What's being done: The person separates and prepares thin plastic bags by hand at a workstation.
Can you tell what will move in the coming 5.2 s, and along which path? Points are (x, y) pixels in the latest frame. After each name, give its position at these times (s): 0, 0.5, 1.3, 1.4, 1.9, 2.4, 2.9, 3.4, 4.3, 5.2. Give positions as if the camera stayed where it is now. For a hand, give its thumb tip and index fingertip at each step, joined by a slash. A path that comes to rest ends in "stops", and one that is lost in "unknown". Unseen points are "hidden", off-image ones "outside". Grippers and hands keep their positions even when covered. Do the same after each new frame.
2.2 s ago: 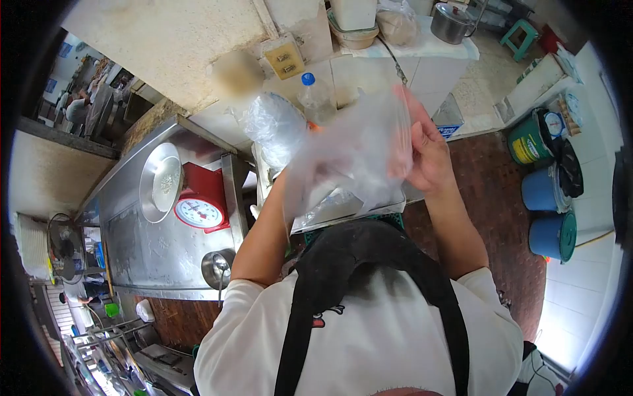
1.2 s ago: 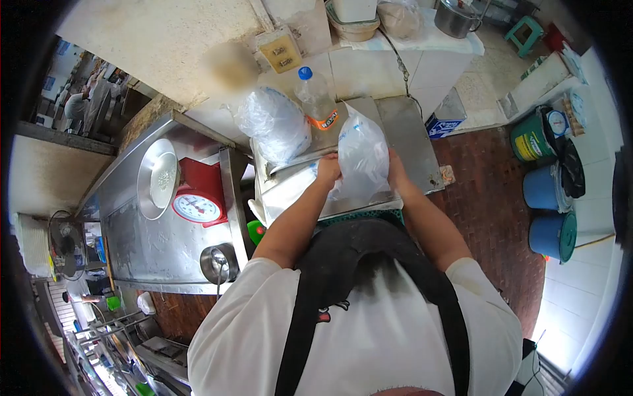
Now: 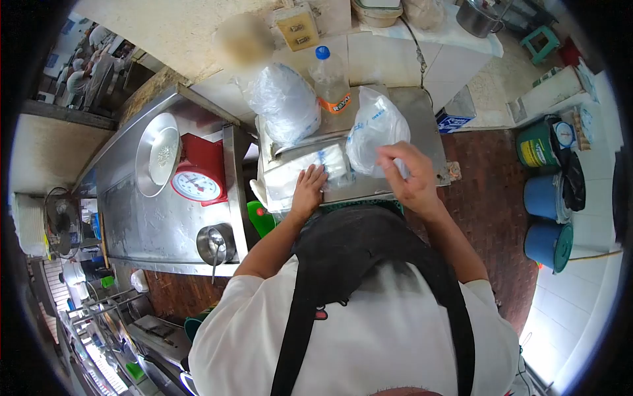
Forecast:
bundle of thin blue-printed plastic bags: (307, 168) (311, 181) (324, 176) (325, 175) (325, 174) (327, 163) (333, 167) (364, 114) (322, 154) (327, 162)
clear plastic bag packet with blue print: (307, 168) (307, 182) (323, 173) (323, 172) (324, 171) (322, 163) (323, 173) (286, 170) hidden hidden
left hand: (327, 184)/(324, 172) (315, 175)/(314, 162) (327, 176)/(331, 166) (328, 175)/(331, 166) (333, 174)/(335, 163) (335, 176)/(325, 147) (320, 175)/(323, 161) (305, 172)/(306, 164) (280, 125)/(286, 120) (286, 131)/(292, 117)
right hand: (380, 173)/(382, 146) (327, 157)/(328, 149) (343, 157)/(345, 148) (341, 156)/(342, 147) (347, 155)/(346, 151) (349, 151)/(345, 150) (342, 155)/(339, 139) (422, 80)/(418, 81) (375, 129)/(369, 121) (382, 142)/(395, 116)

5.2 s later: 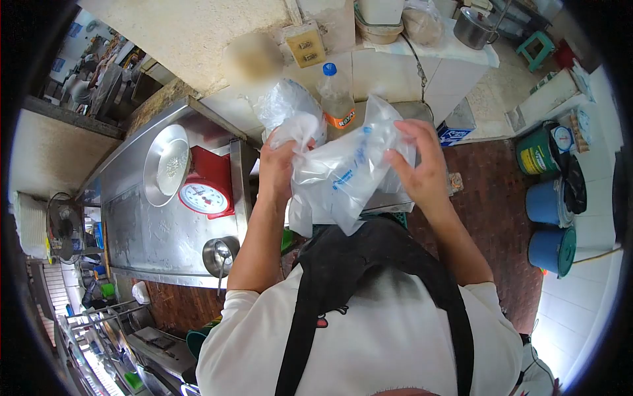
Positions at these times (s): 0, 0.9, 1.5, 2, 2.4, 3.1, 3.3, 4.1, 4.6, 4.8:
puffed-open translucent plastic bags: (386, 119) hidden hidden (399, 136) (401, 123) stops
bundle of thin blue-printed plastic bags: (336, 173) (357, 177) (355, 152) (356, 188) (344, 193) (340, 178) (340, 175) (342, 171) (339, 172) (337, 169)
left hand: (298, 143)/(303, 130) (298, 145)/(316, 134) (334, 119)/(349, 116) (360, 159)/(360, 150) (344, 156)/(339, 157) (310, 148)/(312, 146) (318, 154)/(316, 143) (323, 150)/(315, 145) (322, 161)/(316, 154) (294, 146)/(298, 150)
right hand: (389, 151)/(400, 128) (402, 127)/(399, 117) (446, 104)/(431, 96) (406, 149)/(406, 150) (415, 150)/(415, 145) (348, 158)/(352, 151) (354, 158)/(355, 146) (364, 151)/(362, 141) (369, 151)/(371, 147) (385, 136)/(380, 125)

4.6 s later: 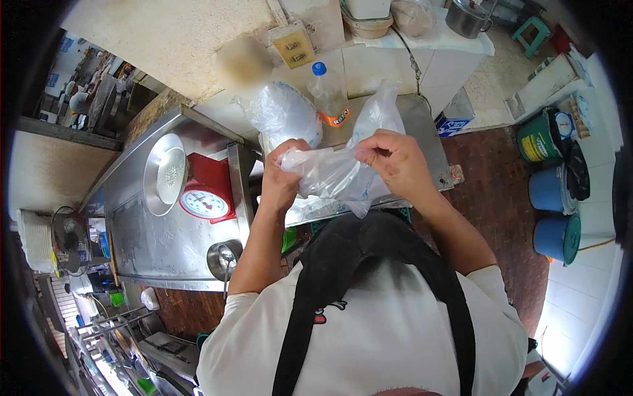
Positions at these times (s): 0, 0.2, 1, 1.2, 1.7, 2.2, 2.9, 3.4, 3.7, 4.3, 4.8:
puffed-open translucent plastic bags: (379, 117) (379, 117) (376, 138) (376, 141) (375, 147) (376, 140) (375, 140) (372, 115) stops
bundle of thin blue-printed plastic bags: (331, 175) (329, 173) (319, 141) (324, 144) (351, 192) (345, 196) (345, 183) (352, 179) (353, 178) (357, 174) (350, 178)
left hand: (314, 165)/(308, 157) (284, 153)/(289, 155) (339, 112)/(348, 108) (326, 116)/(337, 112) (354, 155)/(355, 145) (349, 164)/(344, 156) (348, 165)/(335, 138) (344, 168)/(336, 142) (346, 157)/(337, 143) (342, 162)/(336, 149) (323, 153)/(324, 143)
right hand: (360, 153)/(362, 148) (376, 136)/(371, 125) (422, 119)/(407, 120) (415, 113)/(411, 110) (403, 143)/(400, 144) (399, 147)/(401, 141) (388, 153)/(409, 115) (365, 164)/(364, 151) (370, 157)/(371, 147) (383, 145)/(380, 136) (400, 135)/(396, 124)

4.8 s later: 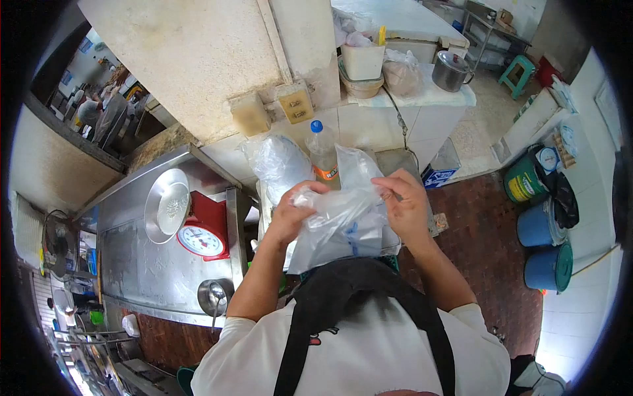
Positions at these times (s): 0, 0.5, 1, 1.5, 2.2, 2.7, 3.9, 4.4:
puffed-open translucent plastic bags: (358, 167) (358, 167) (358, 179) (358, 188) (363, 201) (365, 209) (361, 176) (361, 176)
bundle of thin blue-printed plastic bags: (338, 224) (344, 238) (361, 206) (346, 228) (348, 205) (339, 252) (336, 228) (338, 224)
left hand: (317, 202)/(318, 194) (347, 211)/(351, 186) (325, 164)/(338, 165) (337, 178)/(339, 177) (338, 168)/(332, 156) (344, 207)/(339, 204) (334, 192)/(336, 189) (328, 203)/(325, 198)
right hand: (382, 188)/(378, 178) (362, 196)/(358, 177) (414, 162)/(401, 159) (385, 183)/(381, 189) (402, 171)/(399, 176) (386, 208)/(383, 207) (350, 225)/(351, 199) (385, 194)/(378, 184)

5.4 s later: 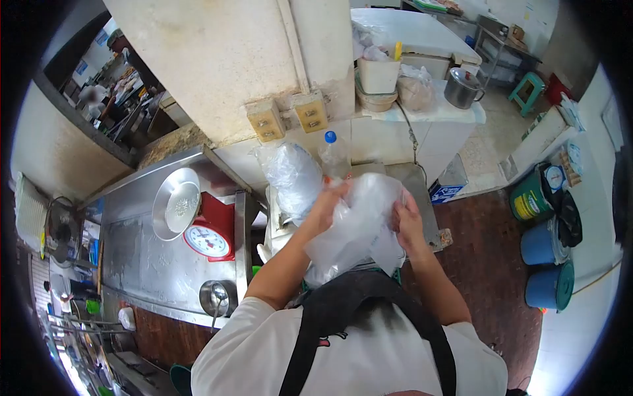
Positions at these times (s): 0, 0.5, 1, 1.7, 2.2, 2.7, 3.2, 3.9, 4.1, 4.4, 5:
puffed-open translucent plastic bags: (373, 197) (373, 199) (369, 209) (374, 190) (374, 190) hidden hidden hidden hidden hidden (376, 215)
bundle of thin blue-printed plastic bags: (356, 228) (342, 250) (334, 260) (338, 234) (334, 240) (351, 229) (366, 222) (357, 223) (328, 209) (340, 222) (332, 247)
left hand: (349, 184)/(355, 187) (347, 208)/(340, 204) (360, 227)/(350, 209) (334, 207)/(336, 198) (325, 219)/(333, 207) (342, 191)/(350, 186) (331, 180)/(349, 182) (340, 183)/(346, 189) (339, 185)/(345, 190) (352, 200)/(358, 203) (354, 212)/(359, 213)
right hand: (397, 198)/(396, 188) (390, 211)/(396, 201) (371, 221)/(388, 194) (376, 203)/(377, 200) (398, 198)/(390, 204) (399, 200)/(387, 179) (422, 184)/(414, 164) (441, 170)/(426, 152) (400, 188)/(399, 174) (400, 210)/(397, 210) (391, 220)/(397, 216)

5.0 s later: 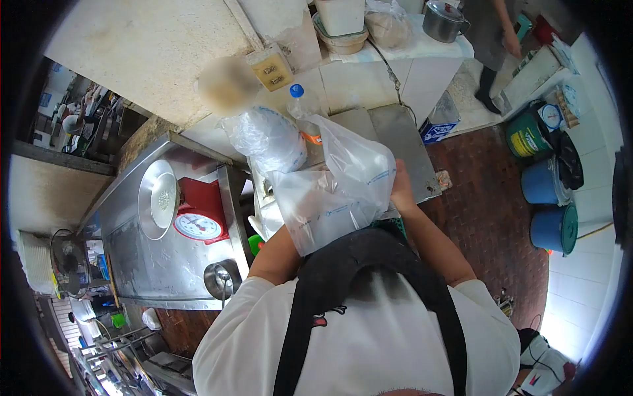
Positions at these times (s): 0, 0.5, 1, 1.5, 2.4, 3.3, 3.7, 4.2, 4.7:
puffed-open translucent plastic bags: (362, 168) (358, 156) (356, 159) (354, 157) (354, 157) (354, 157) (354, 157) (354, 157) hidden
bundle of thin blue-printed plastic bags: (321, 208) (320, 209) (322, 212) (312, 252) (324, 214) (345, 181) (357, 191) (335, 195) (335, 189)
left hand: (339, 167)/(344, 167) (333, 170)/(335, 167) (353, 179)/(341, 157) (308, 197)/(286, 136) (314, 174)/(312, 160) (308, 133)/(324, 134) (326, 150)/(343, 148) (311, 154)/(329, 150) (329, 170)/(329, 152)
right hand: (381, 170)/(387, 165) (381, 156)/(384, 147) (370, 167)/(370, 141) (337, 198)/(332, 167) (373, 165)/(372, 158) (402, 133)/(388, 129) (385, 133)/(377, 133) (385, 143)/(383, 149) (411, 122)/(402, 130)

